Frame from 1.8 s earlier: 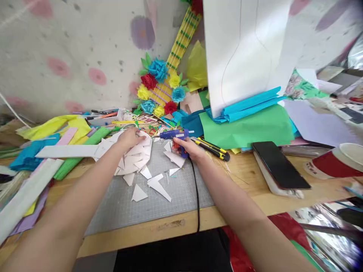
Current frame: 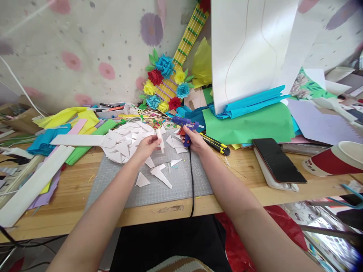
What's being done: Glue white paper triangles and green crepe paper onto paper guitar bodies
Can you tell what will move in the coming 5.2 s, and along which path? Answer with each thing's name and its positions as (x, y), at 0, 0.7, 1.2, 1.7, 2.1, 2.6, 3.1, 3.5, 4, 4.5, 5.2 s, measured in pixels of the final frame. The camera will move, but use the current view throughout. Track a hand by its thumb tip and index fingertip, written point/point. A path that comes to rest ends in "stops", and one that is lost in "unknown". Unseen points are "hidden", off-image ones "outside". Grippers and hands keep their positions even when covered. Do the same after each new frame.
blue hot glue gun: (185, 125) (177, 136) (178, 132) (180, 126) (176, 126) (191, 119) (178, 123) (175, 127) (173, 133) stops
short white paper wedge: (159, 136) (152, 140) (154, 142) (158, 141) (163, 141) (178, 128) (168, 138) (166, 145) (153, 141) stops
long white paper triangle: (162, 144) (155, 148) (156, 149) (158, 150) (161, 150) (166, 150) stops
left hand: (163, 140)/(161, 139) (152, 139)/(154, 142) (153, 141)/(155, 143) (156, 142)/(156, 144) (160, 143)/(157, 144) (169, 148)/(167, 147) (159, 140)/(161, 143) (163, 144)/(169, 145) (150, 137)/(153, 139) (150, 138)/(155, 139) (147, 137)/(153, 139)
right hand: (184, 126)/(181, 132) (174, 140)/(177, 145) (175, 136)/(181, 143) (174, 136)/(175, 134) (167, 142)/(170, 135) (179, 130)/(186, 125) (171, 140)/(173, 133) (168, 144)/(170, 138) (174, 137)/(176, 145) stops

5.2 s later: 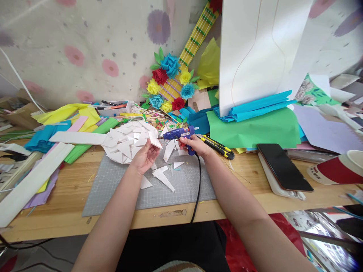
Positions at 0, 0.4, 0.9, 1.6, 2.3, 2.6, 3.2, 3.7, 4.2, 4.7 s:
blue hot glue gun: (180, 134) (180, 137) (181, 133) (181, 134) (186, 130) (188, 127) stops
short white paper wedge: (155, 140) (154, 139) (157, 142) (160, 146) (134, 126) (131, 108) (131, 120) (133, 121) (132, 122) (135, 125)
left hand: (150, 138)/(155, 139) (149, 137)/(155, 139) (153, 139)/(158, 140) (157, 141)/(160, 143) (133, 123)/(137, 126) (133, 121)/(131, 118) (132, 127)/(129, 123) (132, 127)/(131, 122) (133, 124)/(131, 121) (133, 124)/(137, 122)
right hand: (180, 138)/(181, 146) (180, 141)/(183, 147) (181, 138)/(185, 145) (180, 138)/(184, 145) (185, 132)/(183, 139) (186, 129)/(184, 136) stops

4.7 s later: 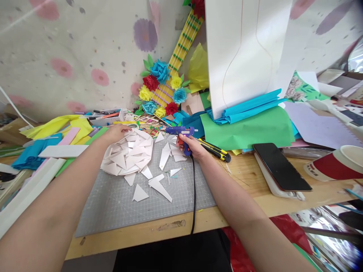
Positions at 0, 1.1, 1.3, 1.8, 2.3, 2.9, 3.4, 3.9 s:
blue hot glue gun: (181, 132) (187, 131) (187, 131) (184, 134) (182, 145) (189, 137) (186, 138) (184, 145)
long white paper triangle: (164, 155) (164, 155) (167, 152) (164, 147) (162, 146) (165, 149) (165, 151) (162, 147)
left hand: (127, 133)/(131, 131) (159, 151)/(156, 146) (167, 160)/(168, 150) (162, 147)/(164, 145) (159, 148)/(161, 146) (162, 151)/(166, 148) (162, 151)/(167, 149) (159, 150)/(162, 148)
right hand: (179, 135)/(179, 141) (183, 129)/(183, 137) (183, 132)/(182, 135) (183, 137)/(184, 145) (182, 150)/(188, 154) (186, 141)/(193, 146) (184, 143)/(191, 148) (184, 151)/(191, 153)

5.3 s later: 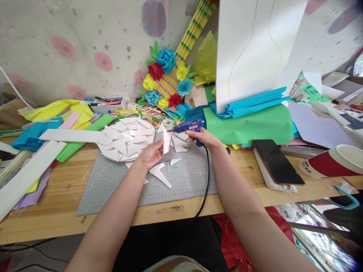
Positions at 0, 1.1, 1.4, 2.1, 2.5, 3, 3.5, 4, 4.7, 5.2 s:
blue hot glue gun: (189, 127) (184, 137) (185, 136) (192, 125) (189, 125) (189, 124) (190, 124) stops
long white paper triangle: (166, 141) (163, 137) (163, 137) (129, 111) (124, 115) (125, 120) (124, 120) (127, 122) hidden hidden
left hand: (164, 141)/(167, 140) (160, 139)/(163, 135) (160, 139)/(164, 136) (131, 122)/(129, 112) (124, 122)/(123, 116) (122, 126)/(123, 121) (121, 120)/(121, 115) (127, 125)/(128, 118) (121, 114)/(122, 113) (120, 116)/(120, 114)
right hand: (186, 131)/(193, 138) (183, 143)/(191, 146) (185, 142)/(190, 145) (189, 126)/(187, 133) (186, 128)/(184, 134) (186, 127)/(185, 134) (187, 126)/(185, 132) stops

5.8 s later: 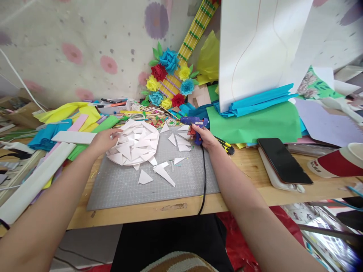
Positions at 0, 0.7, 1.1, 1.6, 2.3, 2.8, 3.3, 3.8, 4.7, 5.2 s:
blue hot glue gun: (196, 123) (197, 122) (187, 127) (179, 134) (186, 126) (189, 125) stops
long notched white paper piece: (164, 175) (167, 167) (154, 131) (155, 132) (159, 138) (143, 125) (132, 126) (133, 128) (130, 130) (130, 130)
small white paper strip: (161, 165) (161, 165) (161, 165) (161, 165) (161, 165) (161, 165) (161, 165) (161, 165) (161, 165) (160, 134)
left hand: (117, 137)/(121, 131) (163, 168)/(166, 163) (151, 128)/(156, 133) (153, 133)/(156, 136) (158, 137)/(162, 141) (145, 128)/(145, 131) (135, 131)/(129, 130) (136, 133)/(129, 133) (163, 167)/(163, 164) (161, 133)/(157, 133)
right hand: (192, 124)/(191, 131) (194, 123)/(192, 130) (185, 131)/(184, 137) (177, 138)/(182, 144) (182, 130)/(188, 136) (186, 127)/(186, 133) (184, 128)/(184, 135) (184, 128)/(185, 134) (187, 124)/(188, 132) (186, 127)/(186, 135)

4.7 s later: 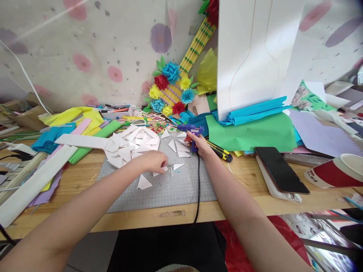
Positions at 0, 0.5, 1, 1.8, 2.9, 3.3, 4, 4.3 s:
blue hot glue gun: (192, 131) (189, 131) (182, 139) (184, 135) (188, 133) (190, 131) (194, 130) (195, 129)
small white paper strip: (161, 171) (161, 140) (156, 141) (162, 146) (135, 139) (134, 139) hidden hidden
small tapered white paper piece: (153, 165) (153, 165) (153, 165) (153, 165) (153, 165) (153, 165) (163, 151) (168, 140)
left hand: (162, 172)/(162, 169) (162, 139)/(158, 139) (158, 139)/(157, 141) (163, 144)/(164, 146) (141, 139)/(138, 138) (135, 138)/(133, 136) (162, 155)/(160, 151) (167, 144)/(165, 143)
right hand: (187, 131)/(188, 139) (186, 134)/(186, 141) (179, 144)/(185, 148) (181, 139)/(188, 145) (184, 136)/(188, 143) (187, 134)/(188, 141) (189, 130)/(189, 138) (191, 130)/(190, 137)

